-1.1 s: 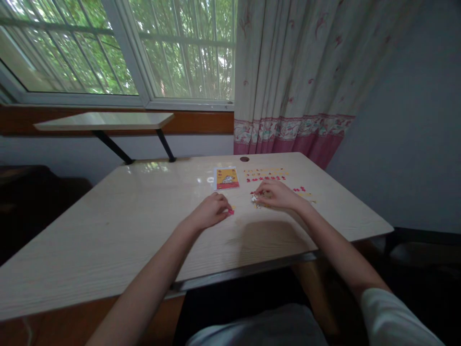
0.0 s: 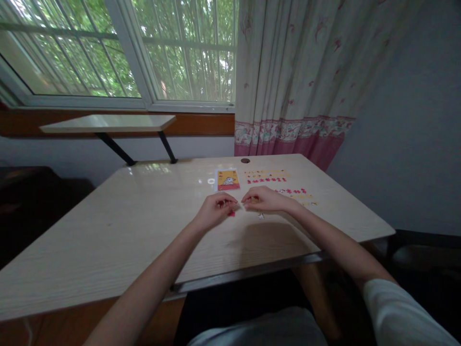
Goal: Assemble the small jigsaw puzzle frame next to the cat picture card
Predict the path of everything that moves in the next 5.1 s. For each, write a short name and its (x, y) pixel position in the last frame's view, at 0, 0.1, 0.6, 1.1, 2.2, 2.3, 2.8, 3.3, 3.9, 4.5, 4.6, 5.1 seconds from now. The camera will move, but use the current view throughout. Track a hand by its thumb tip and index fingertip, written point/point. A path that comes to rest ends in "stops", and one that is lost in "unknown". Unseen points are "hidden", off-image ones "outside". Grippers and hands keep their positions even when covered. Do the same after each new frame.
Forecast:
red puzzle piece: (237, 204) (237, 203) (236, 201) (238, 201) (253, 183) (253, 183) (281, 165) (291, 179) stops
left hand: (237, 204)/(237, 205) (235, 203)/(236, 203) (234, 203)/(236, 202) (237, 202)/(234, 200) (228, 214)/(231, 212) (229, 215)/(231, 213) (229, 215)/(230, 213) (229, 216)/(229, 216) (226, 218)/(228, 218) (229, 219)/(231, 216) stops
right hand: (246, 207)/(242, 205) (241, 206)/(237, 205) (237, 206)/(236, 203) (236, 207)/(238, 200) (255, 186)/(254, 183) (254, 188)/(254, 183) (283, 166)/(282, 163) (292, 181)/(292, 179) (271, 182)/(269, 180) (234, 220)/(235, 217) stops

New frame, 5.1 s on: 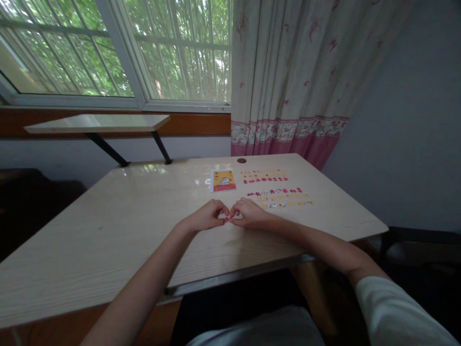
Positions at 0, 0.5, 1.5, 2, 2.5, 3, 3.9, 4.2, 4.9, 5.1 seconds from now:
red puzzle piece: (229, 219) (229, 220) (233, 208) (256, 181) (259, 178) (291, 176) stops
left hand: (224, 221)/(228, 218) (223, 221)/(228, 219) (231, 207)/(227, 204) (222, 209)/(225, 208) (226, 210)/(228, 209) (228, 212)/(230, 209) (228, 211)/(229, 209) (228, 212)/(227, 210) stops
right hand: (231, 221)/(232, 218) (232, 221)/(232, 218) (236, 209)/(237, 205) (259, 182)/(261, 180) (262, 180)/(264, 177) (292, 176)/(294, 176) (281, 177)/(279, 175) (245, 198)/(243, 196) (234, 213)/(234, 211) (233, 212)/(232, 208)

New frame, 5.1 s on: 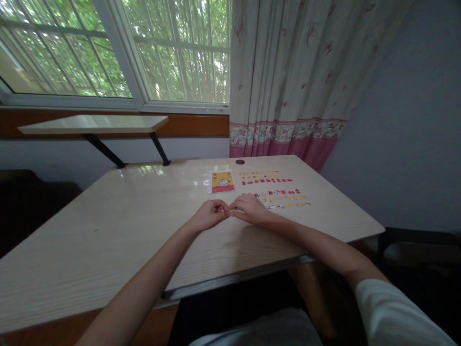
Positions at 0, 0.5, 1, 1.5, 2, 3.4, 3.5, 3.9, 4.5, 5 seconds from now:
cat picture card: (223, 182) (223, 182) (223, 182) (223, 182) (223, 182) (223, 182) (223, 182) (222, 184) (216, 194) (216, 204)
yellow puzzle piece: (229, 212) (229, 211) (239, 193) (249, 180) (250, 180) (284, 176) stops
left hand: (230, 214)/(228, 214) (230, 210)/(228, 199) (226, 207)/(227, 202) (221, 208)/(221, 211) (221, 208)/(221, 211) (220, 206)/(220, 205) (218, 204)/(218, 196) (215, 205)/(212, 191) (203, 216)/(203, 201) (204, 203)/(204, 193)
right hand: (231, 214)/(230, 210) (231, 213)/(230, 207) (241, 197)/(240, 191) (251, 187)/(249, 182) (251, 188)/(250, 183) (283, 174)/(283, 173) (273, 176)/(273, 173) (231, 210)/(232, 191) (226, 228)/(223, 206) (231, 235)/(223, 218)

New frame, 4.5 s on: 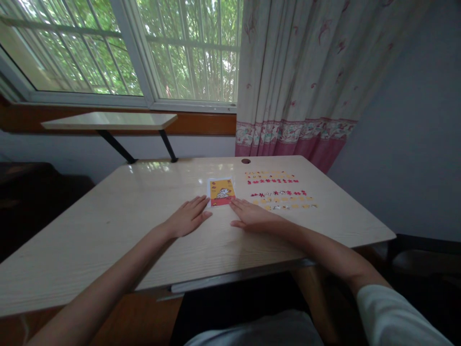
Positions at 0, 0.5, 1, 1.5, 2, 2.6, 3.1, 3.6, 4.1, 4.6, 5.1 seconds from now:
cat picture card: (222, 192) (222, 202) (227, 207) (227, 207) (227, 207) (227, 207) (229, 200) (224, 193) (226, 189) (227, 185) (228, 184)
left hand: (209, 213)/(209, 199) (210, 200)/(209, 191) (215, 207)/(214, 195) (214, 222)/(212, 194) (214, 222)/(212, 194) (214, 221)/(212, 196) (220, 220)/(221, 207) (214, 206)/(216, 202) (217, 204)/(218, 200) stops
right hand: (231, 226)/(229, 205) (236, 233)/(229, 216) (238, 220)/(236, 202) (242, 219)/(236, 201) (243, 216)/(237, 201) (242, 217)/(237, 201) (241, 211)/(238, 197) (256, 190)/(254, 184) (274, 174)/(273, 173) (285, 174)/(283, 174) (275, 175)/(275, 175)

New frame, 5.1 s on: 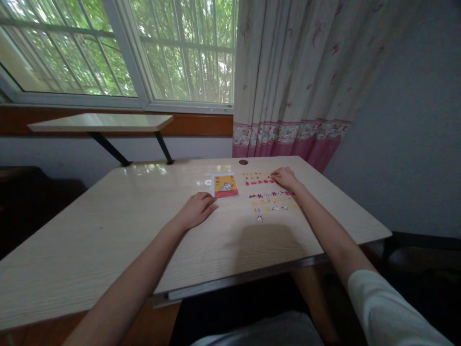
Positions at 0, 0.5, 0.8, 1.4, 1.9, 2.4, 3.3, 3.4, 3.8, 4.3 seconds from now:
yellow puzzle piece with red spot: (273, 174) (270, 177) (264, 177) (227, 203) (224, 202) (223, 202) (226, 202) (226, 202) (227, 204) (236, 192)
left hand: (216, 205)/(217, 201) (216, 205)/(217, 201) (218, 204)/(219, 199) (225, 206)/(224, 206) (223, 201)/(221, 204) (223, 203)/(221, 204) (225, 201)/(225, 197) (225, 200)/(225, 198) (225, 202)/(223, 194) (220, 199)/(219, 198)
right hand: (272, 176)/(272, 175) (270, 179)/(271, 178) (264, 178)/(264, 176) (229, 204)/(231, 201) (227, 204)/(224, 198) (228, 203)/(227, 202) (228, 202)/(229, 202) (227, 203)/(229, 202) (228, 206)/(224, 201) (238, 193)/(235, 189)

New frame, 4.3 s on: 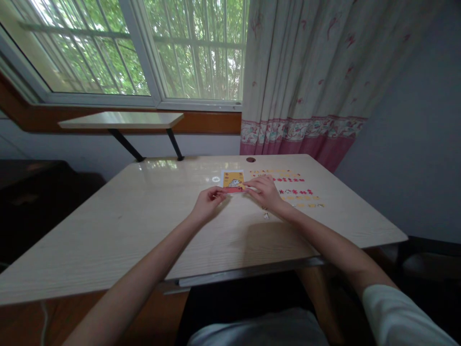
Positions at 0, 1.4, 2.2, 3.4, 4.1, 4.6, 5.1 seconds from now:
yellow puzzle piece with red spot: (243, 188) (246, 199) (245, 199) (245, 199) (245, 199) hidden hidden
yellow puzzle piece: (292, 174) (292, 174) (292, 174) (290, 173) (265, 171) (233, 194) (231, 196)
left hand: (227, 195)/(227, 194) (222, 202)/(223, 194) (222, 202)/(223, 193) (222, 202)/(223, 194) (226, 198)/(228, 196) (233, 200)/(231, 200) (229, 197)/(228, 200)
right hand: (246, 189)/(243, 185) (248, 198)/(247, 197) (250, 196)/(249, 193) (290, 172)/(290, 171) (266, 168)/(265, 167) (235, 196)/(237, 194) (236, 197)/(232, 192)

